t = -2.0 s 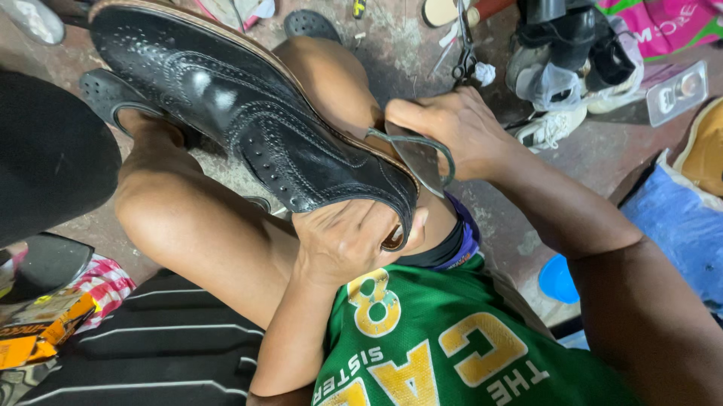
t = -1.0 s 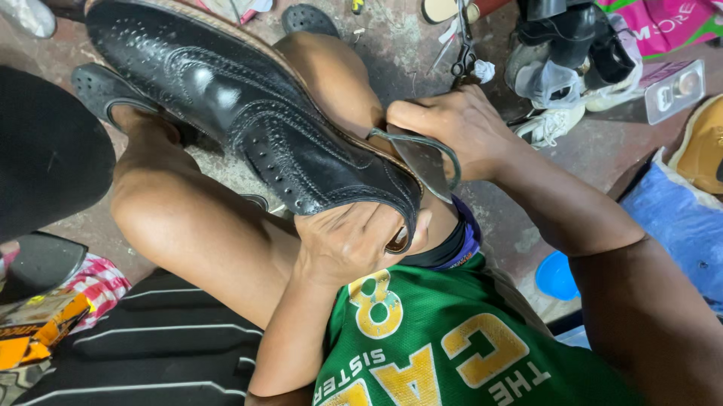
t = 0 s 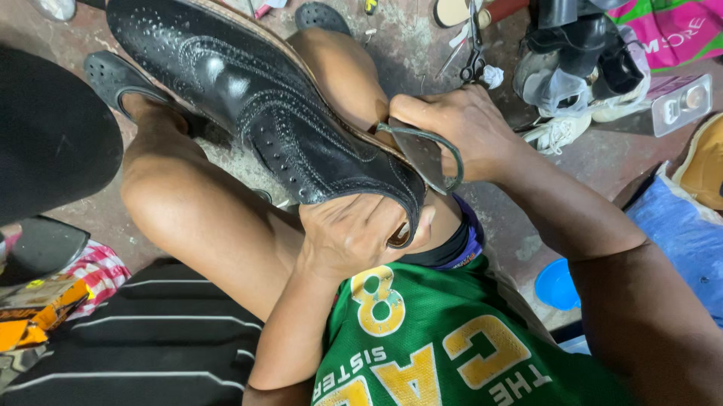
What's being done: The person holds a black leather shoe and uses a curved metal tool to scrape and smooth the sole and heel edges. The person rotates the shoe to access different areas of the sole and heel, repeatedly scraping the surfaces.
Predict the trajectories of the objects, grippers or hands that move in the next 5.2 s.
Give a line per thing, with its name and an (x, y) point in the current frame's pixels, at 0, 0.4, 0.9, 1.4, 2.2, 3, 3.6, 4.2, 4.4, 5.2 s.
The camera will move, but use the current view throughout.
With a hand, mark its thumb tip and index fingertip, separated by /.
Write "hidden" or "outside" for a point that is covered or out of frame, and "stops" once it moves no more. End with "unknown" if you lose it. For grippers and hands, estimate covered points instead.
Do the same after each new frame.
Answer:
black leather brogue shoe: (271, 109) (263, 114) (269, 113) (264, 120) (271, 124) (265, 135) (289, 156) (295, 173) (293, 171) (263, 201)
curved metal knife: (420, 155) (401, 143) (425, 161) (409, 150) (412, 155) (396, 129) (509, 124) (531, 127) (519, 120) (446, 126)
thin black rubber trimming strip: (441, 141) (433, 137) (439, 147) (433, 141) (428, 150) (415, 147) (441, 114) (450, 115) (442, 107) (373, 124)
left hand: (424, 202)/(405, 201) (419, 199)/(397, 197) (422, 207)/(402, 202) (420, 213)/(401, 204) (409, 227)/(394, 215) (395, 231)/(376, 224) (416, 211)/(423, 198) (429, 233)/(430, 199) (443, 267)/(429, 213) (400, 265)/(372, 262)
right hand: (400, 153)/(405, 124) (404, 152)/(398, 109) (405, 155)/(406, 121) (397, 151)/(400, 117) (388, 158)/(395, 119) (409, 130)/(406, 94) (420, 149)/(413, 145) (440, 139)/(429, 135) (432, 132)/(422, 133) (372, 152)/(356, 144)

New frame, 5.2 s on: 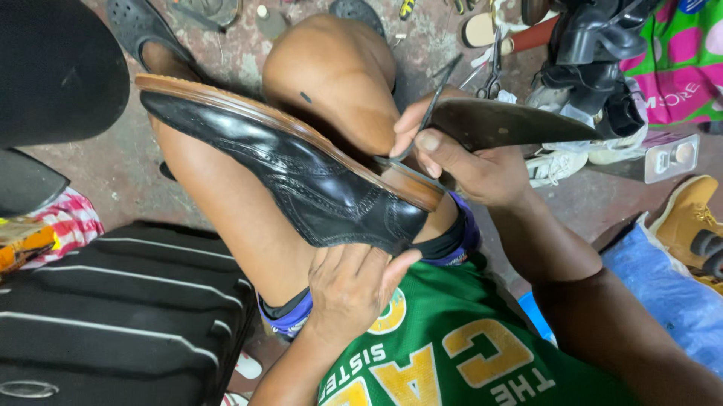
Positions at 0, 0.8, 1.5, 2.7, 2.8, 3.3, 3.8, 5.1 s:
black leather brogue shoe: (299, 167) (255, 165) (265, 164) (279, 163) (273, 174) (320, 263) (358, 267) (226, 189)
curved metal knife: (503, 124) (459, 165) (454, 169) (481, 130) (490, 134) (501, 116) (508, 118) (518, 46)
thin black rubber trimming strip: (430, 109) (400, 147) (320, 95) hidden hidden hidden hidden hidden
left hand: (417, 257)/(391, 249) (377, 194)/(350, 165) (295, 159)/(283, 166) (303, 221)/(290, 156) (311, 237)/(295, 179) (310, 243)/(265, 194) (323, 237)/(298, 218) (309, 240)/(241, 99)
right hand: (424, 137)/(407, 126) (395, 207)/(427, 190) (395, 216)/(386, 175) (422, 190)/(411, 151) (424, 192)/(415, 151) (417, 159)/(421, 119) (421, 157)/(416, 119) (478, 66)/(462, 68)

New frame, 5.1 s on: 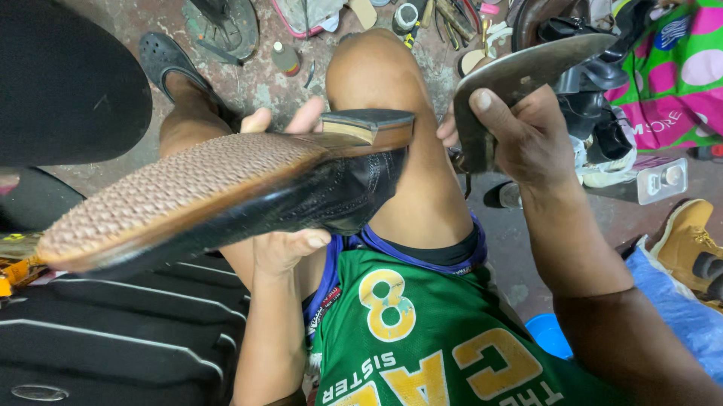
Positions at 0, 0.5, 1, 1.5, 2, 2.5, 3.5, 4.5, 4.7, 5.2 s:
black leather brogue shoe: (249, 194) (218, 183) (227, 162) (246, 123) (247, 152) (241, 165) (230, 173) (268, 122) (288, 122) (299, 146)
curved metal knife: (514, 77) (453, 82) (429, 96) (396, 107) (386, 120) (386, 129) (386, 134) (459, 86) (478, 137) (513, 166)
left hand: (323, 242)/(266, 115) (264, 228)/(280, 115) (296, 227)/(296, 125) (314, 211)/(324, 152) (323, 230)/(328, 164) (322, 233)/(321, 111) (325, 238)/(319, 126) (239, 168)/(227, 96) (231, 159)/(266, 107) (306, 99)/(355, 71)
right hand: (479, 93)/(464, 95) (454, 81)/(432, 60) (434, 92)/(412, 49) (402, 96)/(380, 71) (394, 118)/(373, 87) (394, 125)/(375, 96) (390, 132)/(368, 103) (467, 84)/(455, 72) (496, 93)/(471, 99) (481, 175)/(482, 98)

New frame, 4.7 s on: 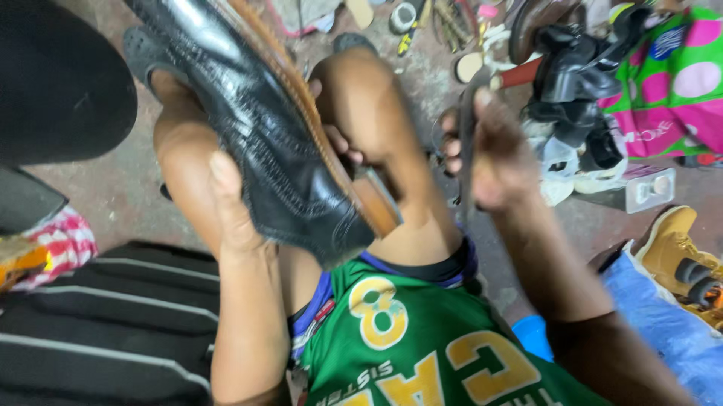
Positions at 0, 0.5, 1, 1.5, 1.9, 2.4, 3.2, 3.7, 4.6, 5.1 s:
black leather brogue shoe: (277, 130) (289, 154) (312, 115) (319, 41) (320, 54) (249, 47) (260, 132) (250, 137) (241, 144) (240, 147)
curved metal knife: (470, 141) (506, 173) (441, 176) (429, 159) (460, 152) (434, 157) (362, 212) (356, 206) (341, 199) (339, 205)
left hand: (217, 171)/(254, 113) (295, 106)/(345, 76) (323, 48)/(350, 28) (344, 60)/(361, 42) (344, 110)/(355, 96) (299, 191)/(309, 170) (289, 234)/(292, 196) (280, 221)/(282, 190) (274, 222)/(277, 194) (274, 224)/(281, 200)
right hand: (487, 97)/(462, 103) (475, 183)/(474, 104) (399, 208)/(391, 149) (399, 175)/(373, 122) (401, 185)/(427, 95) (400, 158)/(394, 128) (352, 185)/(311, 155) (338, 184)/(301, 157) (334, 177)/(295, 160) (341, 178)/(296, 160)

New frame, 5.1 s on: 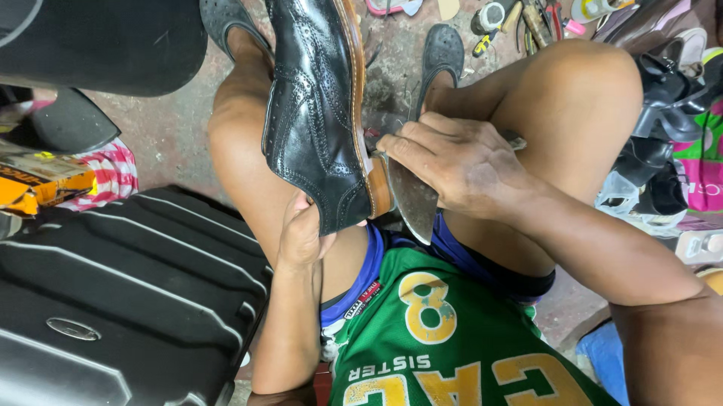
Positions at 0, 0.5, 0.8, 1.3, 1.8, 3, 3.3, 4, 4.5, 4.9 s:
black leather brogue shoe: (320, 113) (320, 115) (316, 115) (348, 123) (308, 131) (321, 130) (338, 126) (327, 127) (312, 122) (320, 122)
curved metal knife: (412, 197) (412, 197) (409, 194) (406, 186) (476, 157) (446, 178) (435, 213) (422, 217) (417, 238) (413, 228)
left hand: (332, 197)/(343, 175) (342, 206)/(349, 189) (337, 205)/(345, 192) (319, 68)/(302, 60) (326, 148)/(356, 95) (335, 197)/(345, 138) (334, 220)/(341, 168) (335, 212)/(337, 152) (338, 179)/(331, 76) (345, 185)/(340, 78)
right hand: (420, 171)/(385, 142) (422, 170)/(386, 138) (424, 184)/(383, 137) (428, 186)/(389, 131) (420, 167)/(400, 159) (403, 181)/(393, 177) (413, 180)/(391, 159) (420, 179)/(388, 156) (418, 200)/(392, 167) (416, 188)/(390, 158)

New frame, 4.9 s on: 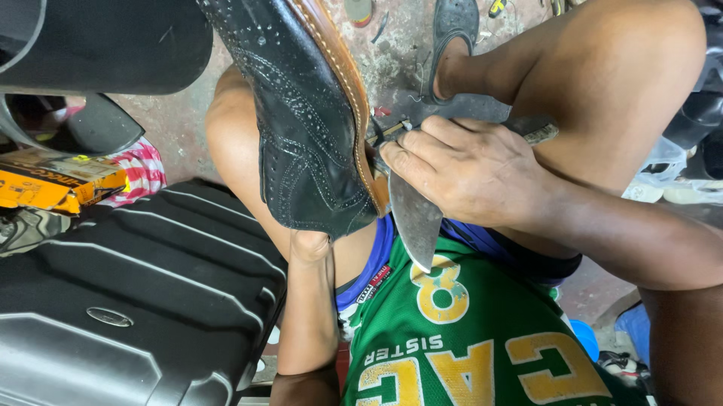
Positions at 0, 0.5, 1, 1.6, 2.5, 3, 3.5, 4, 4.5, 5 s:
black leather brogue shoe: (305, 118) (306, 113) (280, 132) (307, 132) hidden hidden hidden hidden hidden hidden
curved metal knife: (415, 220) (411, 202) (429, 158) (443, 151) (456, 168) (433, 158) (429, 209) (417, 215) (417, 223) (419, 222)
left hand: (334, 182)/(324, 70) (331, 204)/(322, 82) (321, 235)/(327, 124) (322, 214)/(337, 146) unknown
right hand: (416, 178)/(387, 148) (416, 168)/(388, 139) (423, 150)/(392, 119) (382, 173)/(383, 171) (388, 184)/(378, 175) (392, 154)/(379, 136) (424, 170)/(390, 143) (412, 175)/(384, 147) (419, 186)/(383, 154) (419, 181)/(386, 150)

